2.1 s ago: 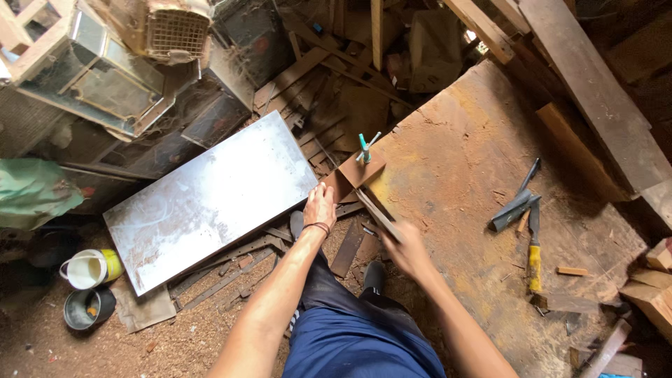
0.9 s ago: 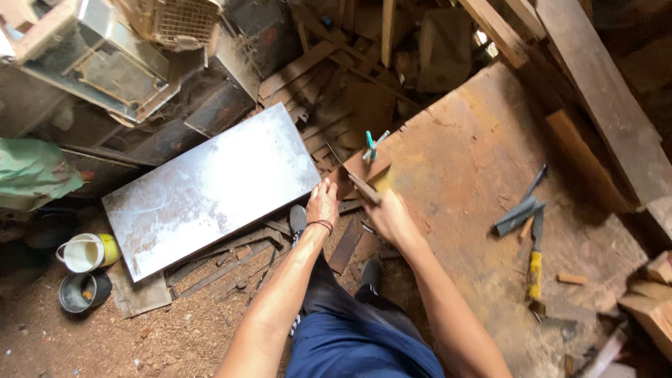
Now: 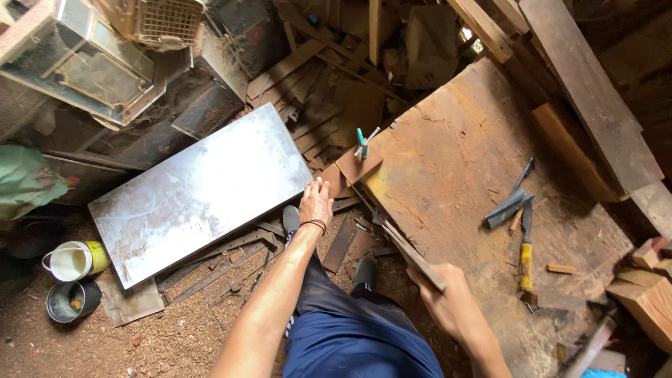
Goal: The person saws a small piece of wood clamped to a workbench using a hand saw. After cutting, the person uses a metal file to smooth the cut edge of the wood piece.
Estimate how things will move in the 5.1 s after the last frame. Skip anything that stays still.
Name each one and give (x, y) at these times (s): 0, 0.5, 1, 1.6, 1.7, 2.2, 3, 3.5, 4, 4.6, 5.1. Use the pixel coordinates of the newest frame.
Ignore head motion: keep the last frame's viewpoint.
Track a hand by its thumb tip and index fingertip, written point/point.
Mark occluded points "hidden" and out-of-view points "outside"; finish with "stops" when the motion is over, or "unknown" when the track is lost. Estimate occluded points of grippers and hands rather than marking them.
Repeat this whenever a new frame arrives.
hand saw with wooden handle: (386, 226) (336, 161) (342, 172) (350, 172) (352, 172) (365, 197) (374, 202) (384, 213) (393, 226) (389, 229) (385, 223)
left hand: (331, 200)/(327, 183) (328, 198)/(335, 196) (369, 199)/(367, 193) (392, 190)/(393, 196) (391, 186)/(386, 196) (387, 224)/(390, 230) (407, 234)/(424, 245) (418, 241)/(430, 246) (425, 254)/(440, 261) (427, 260)/(442, 267) (420, 256)/(438, 267)
right hand: (410, 267)/(414, 271) (343, 181)/(351, 185) (382, 185)/(373, 185) (364, 157)/(372, 150) (356, 158)/(367, 150) (342, 137)/(365, 142) (344, 140)/(371, 146) stops

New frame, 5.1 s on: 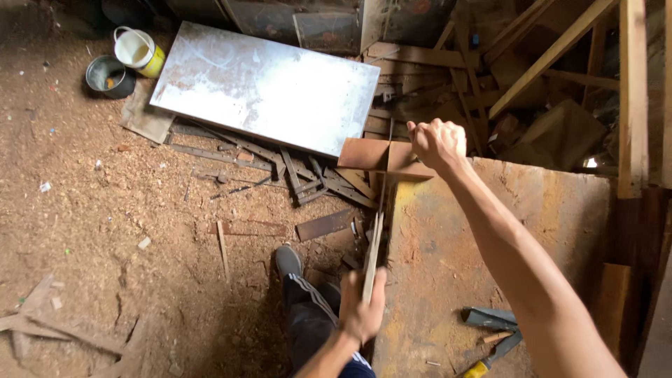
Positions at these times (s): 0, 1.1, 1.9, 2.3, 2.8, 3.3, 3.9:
hand saw with wooden handle: (380, 215) (386, 180) (382, 218) (385, 195) (390, 172) (395, 163) (393, 173)
left hand: (381, 268)/(385, 293) (387, 231)/(390, 253) (383, 278)/(384, 294) (387, 250)/(387, 273) (398, 211)/(398, 231) (402, 202)/(402, 217) (399, 220)/(400, 234)
right hand: (410, 122)/(429, 150) (413, 111)/(430, 138) (417, 116)/(434, 141) (417, 118)/(431, 144) (417, 114)/(431, 139) stops

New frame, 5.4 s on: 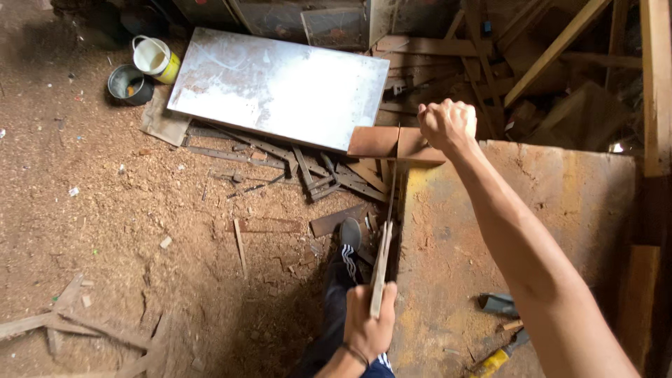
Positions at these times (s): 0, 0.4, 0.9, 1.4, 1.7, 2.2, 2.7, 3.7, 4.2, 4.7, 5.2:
hand saw with wooden handle: (388, 224) (402, 138) (403, 145) (400, 206) (404, 149) (410, 150) (404, 181) (406, 172) (413, 143) (412, 151) (416, 186)
left hand: (390, 276)/(395, 296) (411, 175)/(411, 191) (416, 184)/(413, 203) (405, 264)/(409, 291) (420, 176)/(422, 198) (417, 186)/(417, 208) (408, 233)/(407, 259) (397, 222)/(403, 237) (417, 173)/(414, 197) (412, 178)/(411, 199) (400, 237)/(397, 211)
right hand: (420, 102)/(438, 124) (425, 106)/(441, 132) (424, 113)/(436, 134) (424, 108)/(445, 136) (420, 110)/(437, 132) (427, 107)/(446, 137) (425, 107)/(445, 136) (428, 105)/(445, 135) (429, 104)/(443, 124) (425, 106)/(437, 132) (425, 102)/(437, 127)

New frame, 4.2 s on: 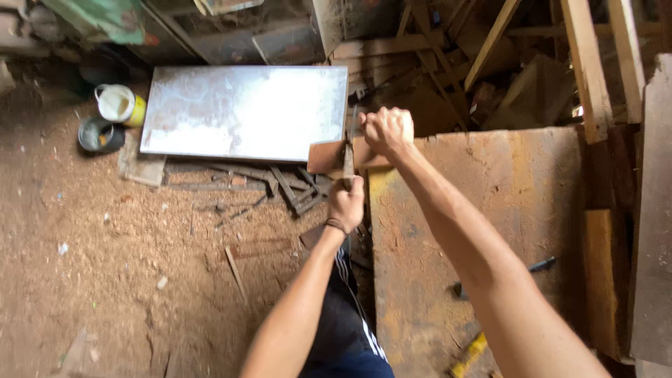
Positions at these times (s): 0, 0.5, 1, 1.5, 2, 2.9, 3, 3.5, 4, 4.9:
hand saw with wooden handle: (349, 150) (349, 157) (346, 189) (338, 193) (346, 159) (335, 214) (344, 193) (342, 222) (352, 166) (367, 143)
left hand: (357, 177)/(360, 199) (354, 182)/(358, 201) (336, 239)/(335, 215) (335, 229)/(340, 223) (347, 180)/(349, 162) (337, 261)/(346, 259) (346, 243)/(352, 254) (343, 272)/(351, 294) (363, 199)/(368, 223) (382, 171)/(386, 182)
right hand: (358, 112)/(378, 128) (358, 114)/(375, 135) (357, 111)/(373, 131) (355, 113)/(369, 125) (357, 112)/(375, 122) (361, 121)/(384, 145) (360, 119)/(382, 137) (363, 127)/(387, 151) (363, 125)/(384, 136) (377, 154)/(383, 131)

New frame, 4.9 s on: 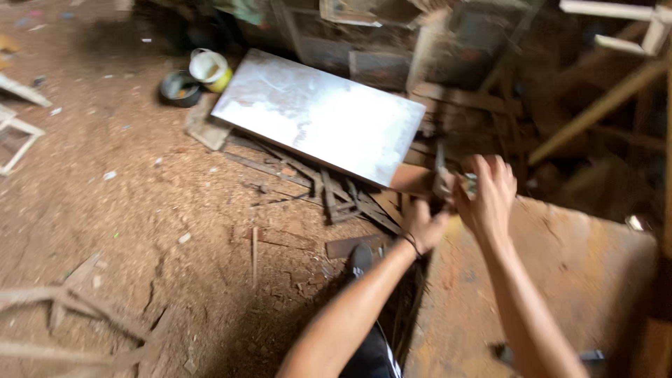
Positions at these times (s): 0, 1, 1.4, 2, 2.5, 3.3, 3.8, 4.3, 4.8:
hand saw with wooden handle: (440, 173) (465, 179) (443, 191) (434, 194) (431, 190) (426, 202) (424, 200) (422, 214) (423, 207)
left hand: (447, 204)/(444, 216) (480, 201)/(466, 219) (450, 205)/(442, 223) (450, 202)/(431, 221) (447, 217)/(435, 231) (427, 234)/(425, 242) (422, 237)/(420, 247) (417, 272)/(409, 273) (427, 274)/(408, 269)
right hand: (454, 187)/(469, 168) (473, 201)/(462, 200) (440, 201)/(430, 197) (422, 207)/(416, 209) (439, 223)/(423, 227) (425, 241)/(414, 248) (412, 237)/(405, 241) (390, 267)/(393, 267) (400, 268)/(395, 272)

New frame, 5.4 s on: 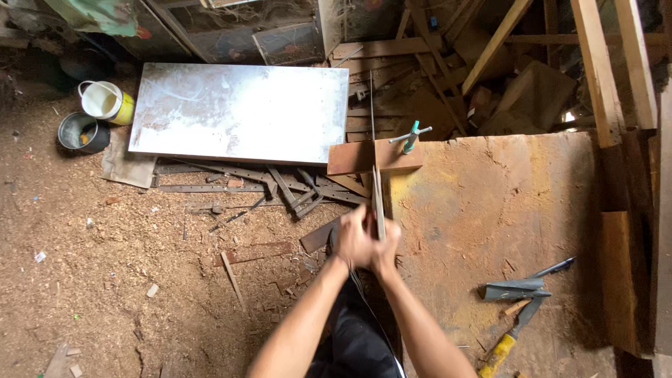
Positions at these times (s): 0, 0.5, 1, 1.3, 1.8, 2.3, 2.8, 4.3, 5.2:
hand saw with wooden handle: (376, 168) (378, 167) (380, 173) (383, 213) (383, 212) (382, 216) (381, 217) (384, 166) (382, 189)
left hand: (391, 224)/(375, 227) (392, 223)/(380, 227) (394, 230)/(381, 232) (404, 295)/(387, 286) (403, 285)/(384, 281) (404, 301)/(383, 290) (409, 313)/(384, 291) (407, 240)/(379, 232) (399, 257)/(382, 252)
right hand: (371, 221)/(369, 232) (370, 224)/(369, 229) (374, 233)/(373, 238) (375, 291)/(382, 295) (379, 273)/(378, 275) (379, 286)/(376, 293) (377, 281)/(378, 282) (381, 231)/(379, 233) (385, 238)/(382, 239)

